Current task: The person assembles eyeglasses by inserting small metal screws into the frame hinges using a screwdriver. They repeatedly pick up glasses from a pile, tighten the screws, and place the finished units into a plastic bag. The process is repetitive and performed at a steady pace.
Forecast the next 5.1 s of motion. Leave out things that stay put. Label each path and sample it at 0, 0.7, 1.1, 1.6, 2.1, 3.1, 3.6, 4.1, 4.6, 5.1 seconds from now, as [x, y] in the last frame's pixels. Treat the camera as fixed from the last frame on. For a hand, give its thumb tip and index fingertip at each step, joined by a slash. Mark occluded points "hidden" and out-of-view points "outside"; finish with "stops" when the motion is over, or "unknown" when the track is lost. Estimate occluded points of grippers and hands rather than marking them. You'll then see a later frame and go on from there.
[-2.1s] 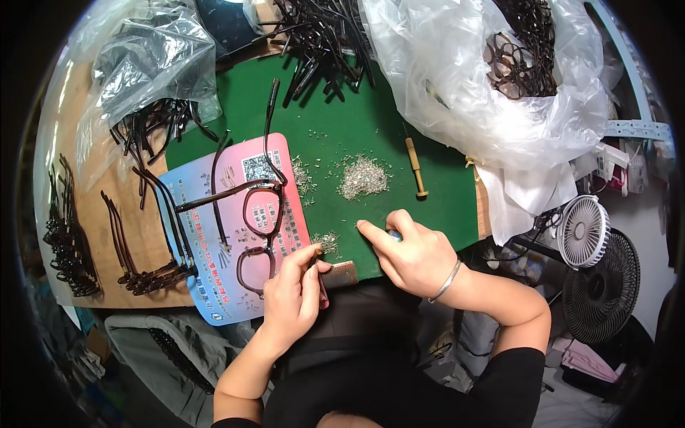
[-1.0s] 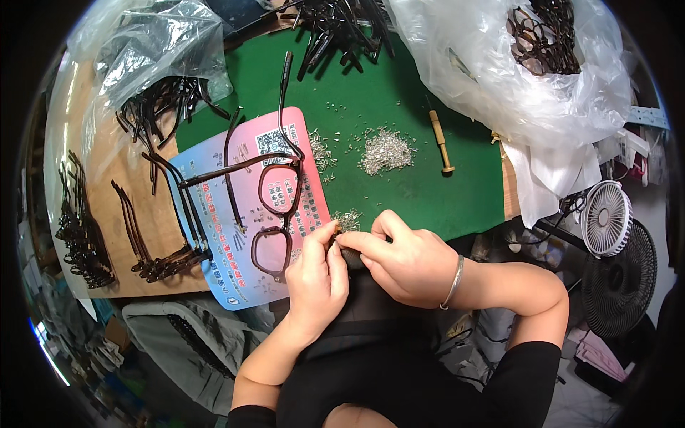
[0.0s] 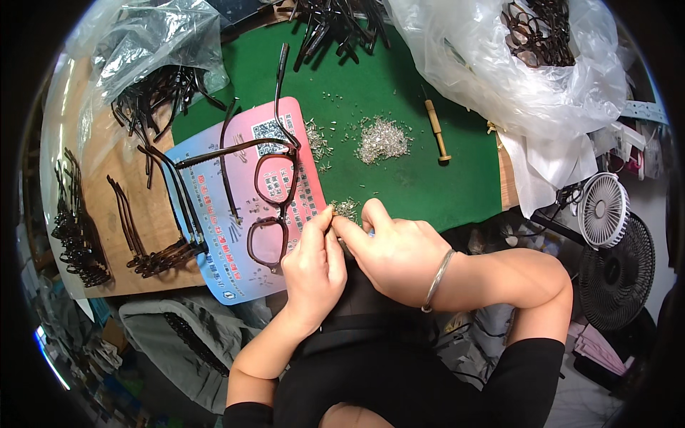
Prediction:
green electric screwdriver: [370, 232] [387, 231] [383, 229] [423, 210] stops
small yellow screwdriver: [438, 131] [438, 131] [438, 131] [438, 131] [388, 238] [355, 238] [343, 236] [338, 237] [343, 241] [353, 258]
dark temple arm: [327, 231] [343, 293] [343, 287] [327, 240] [333, 251] [335, 247] [329, 241] [328, 241] [331, 245] [337, 258]
left hand: [328, 230]/[328, 206] [347, 263]/[359, 260] [347, 259]/[357, 257] [333, 247]/[332, 223] [339, 256]/[332, 225] [333, 247]/[331, 227] [328, 240]/[326, 220] [330, 238]/[324, 222] [333, 247]/[329, 229] [339, 258]/[335, 240]
right hand: [367, 256]/[350, 223] [359, 251]/[367, 241] [357, 248]/[367, 237] [418, 190]/[428, 156] [401, 251]/[388, 237] [354, 248]/[349, 264] [355, 251]/[359, 237] [348, 247]/[363, 247] [348, 254]/[364, 248] [363, 269]/[376, 263]

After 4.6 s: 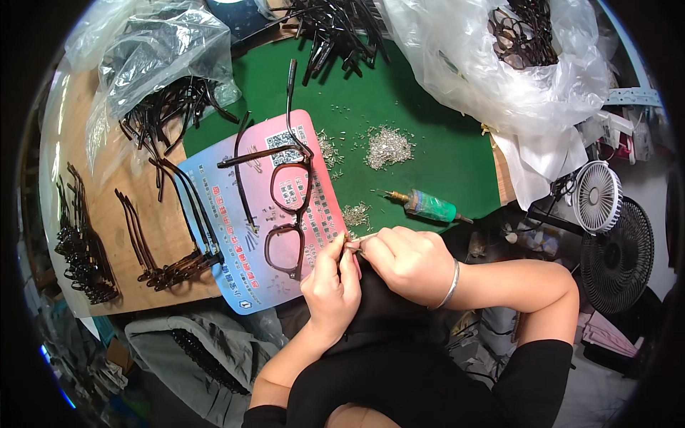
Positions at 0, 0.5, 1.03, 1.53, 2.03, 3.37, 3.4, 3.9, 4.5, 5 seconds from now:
green electric screwdriver: [428, 207] [428, 207] [428, 207] [428, 207] [428, 207] [438, 182] [438, 186] [432, 187] [380, 237] [385, 252]
small yellow screwdriver: [359, 242] [367, 259] [399, 266] [382, 277] [458, 114] [459, 134] stops
dark temple arm: [345, 248] [351, 261] [347, 275] [340, 320] [353, 257] [348, 244] [347, 246] [344, 246] [339, 244] [339, 241]
left hand: [346, 250]/[341, 233] [352, 261]/[348, 243] [356, 272]/[351, 254] [361, 279]/[366, 262] [351, 262]/[353, 242] [344, 248]/[347, 227] [344, 249]/[347, 228] [344, 248]/[346, 226] [343, 244]/[341, 227] [341, 241]/[339, 220]
right hand: [362, 255]/[377, 248] [376, 269]/[388, 262] [391, 277]/[396, 254] [380, 277]/[366, 263] [457, 137]/[447, 112] [419, 205]/[408, 177] [418, 203]/[408, 177] [418, 208]/[401, 176] [387, 255]/[363, 234] [373, 250]/[356, 248]

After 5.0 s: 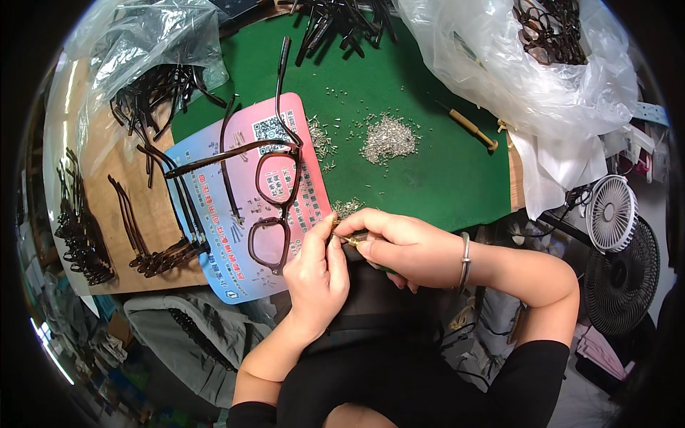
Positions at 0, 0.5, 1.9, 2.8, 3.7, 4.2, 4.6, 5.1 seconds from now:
green electric screwdriver: [377, 257] [362, 242] [374, 229] [411, 201] [410, 198] [410, 198] [410, 197] [377, 248]
brown eyeglass frame with temple: [275, 211] [275, 211] [275, 211] [279, 211] [318, 202] [308, 201] [301, 205] [304, 198]
dark temple arm: [331, 236] [333, 235] [234, 338] [266, 335] [269, 327] [300, 338] [330, 336] [305, 329]
left hand: [333, 237]/[332, 215] [334, 235]/[334, 214] [221, 276]/[229, 264] [294, 278]/[290, 272] [325, 275]/[319, 271] [331, 270]/[322, 265] [333, 266]/[327, 263] [328, 262]/[322, 261]
right hand: [365, 251]/[349, 245] [358, 253]/[346, 235] [370, 250]/[363, 200] [404, 217]/[380, 189] [399, 216]/[374, 188] [398, 216]/[373, 188] [398, 212]/[371, 186] [372, 268]/[345, 256]

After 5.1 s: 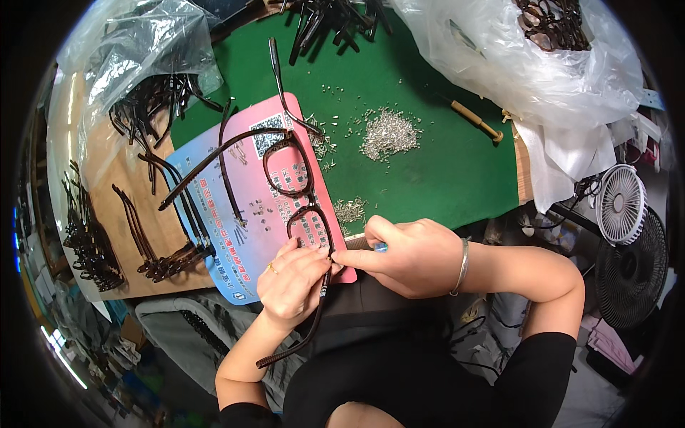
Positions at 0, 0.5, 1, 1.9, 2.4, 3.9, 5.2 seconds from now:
green electric screwdriver: [380, 247] [374, 247] [366, 242] [396, 214] [394, 216] [416, 218] [488, 191]
brown eyeglass frame with temple: [303, 200] [303, 200] [302, 195] [202, 259] [193, 257] stops
dark temple arm: [310, 330] [309, 327] [300, 320] hidden hidden hidden hidden
dark temple arm: hidden hidden hidden [226, 180] [228, 142] [292, 251] [361, 254]
left hand: [332, 262]/[325, 262] [329, 261]/[325, 261] [335, 258]/[326, 263] [196, 262]/[186, 260] [241, 195]/[238, 173] [302, 264]/[292, 234] [361, 260]/[369, 233]
right hand: [375, 267]/[348, 256] [374, 264]/[348, 250] [368, 257]/[342, 236] [392, 227]/[380, 204] [385, 229]/[379, 206] [402, 233]/[397, 207] [455, 205]/[454, 192]

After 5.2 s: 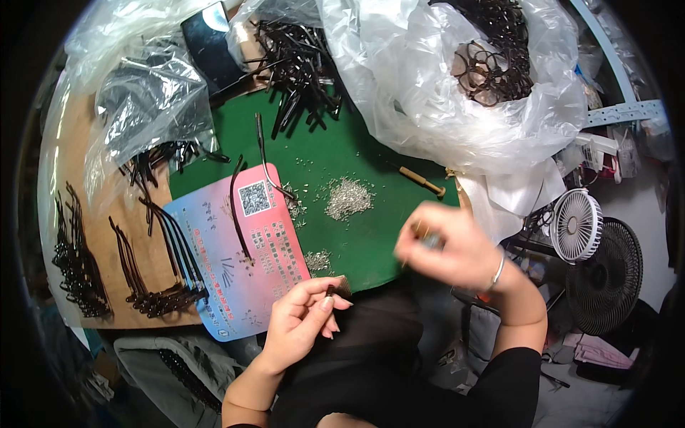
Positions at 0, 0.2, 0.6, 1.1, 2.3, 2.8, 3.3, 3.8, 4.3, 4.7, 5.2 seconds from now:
green electric screwdriver: [430, 238] [371, 274] [375, 281] [360, 266] [387, 235] [385, 233] [336, 282] [343, 288] [327, 276] [370, 246] [376, 244]
dark temple arm: [330, 294] [346, 298] [340, 299] [339, 299] [312, 280] [304, 274] [307, 275] [308, 270] [306, 273] [313, 293] [226, 276]
left hand: [330, 298]/[336, 277] [346, 305]/[350, 284] [337, 305]/[344, 283] [339, 305]/[349, 283] [306, 280]/[309, 262] [302, 281]/[304, 262] [308, 276]/[307, 259] [308, 274]/[307, 257] [308, 272]/[307, 255] [303, 275]/[309, 262] [276, 281]/[300, 280]
right hand: [403, 251]/[403, 241] [344, 279]/[344, 269] [344, 285]/[342, 275] [335, 291]/[338, 264] [377, 248]/[362, 223] [377, 249]/[360, 222] [335, 291]/[318, 276] [330, 280]/[318, 275] [320, 275]/[309, 259] [372, 262]/[361, 234] [372, 256]/[363, 232]

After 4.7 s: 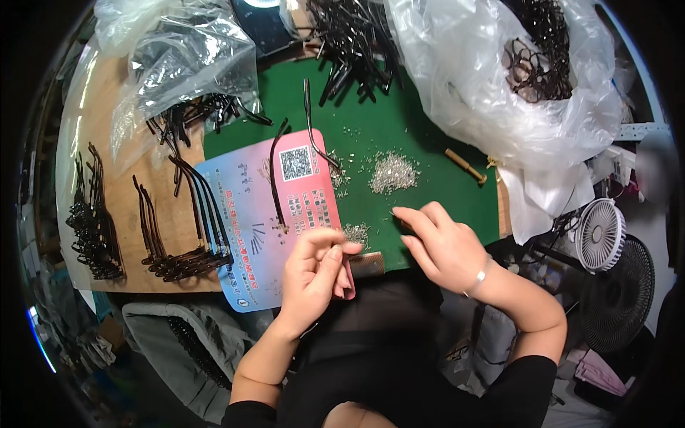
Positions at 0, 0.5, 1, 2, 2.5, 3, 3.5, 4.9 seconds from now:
green electric screwdriver: [408, 225] [414, 224] [413, 224] [515, 67] [562, 121] [544, 121] [590, 122] [458, 298]
dark temple arm: [345, 267] [254, 243] [299, 198] [305, 207] [311, 197] [308, 195] [310, 193] [308, 175]
dark temple arm: [272, 175] [272, 175] [272, 175] [265, 258] [258, 239] [252, 239] [253, 235] [245, 224]
brown eyeglass front rim: hidden hidden hidden [512, 55] [537, 112] [516, 102] [545, 79] [363, 222]
left hand: [336, 248]/[344, 236] [308, 252]/[332, 253] [289, 235]/[285, 215] [292, 231]/[292, 227] [297, 224]/[294, 219] [290, 226]/[286, 219] [292, 225]/[290, 219] [293, 217]/[288, 210]
right hand: [408, 241]/[400, 212] [408, 235]/[402, 210] [406, 234]/[402, 212] [507, 66]/[515, 70] [555, 119]/[556, 119] [535, 113]/[537, 116] [581, 86]/[570, 69] [448, 277]/[444, 272]

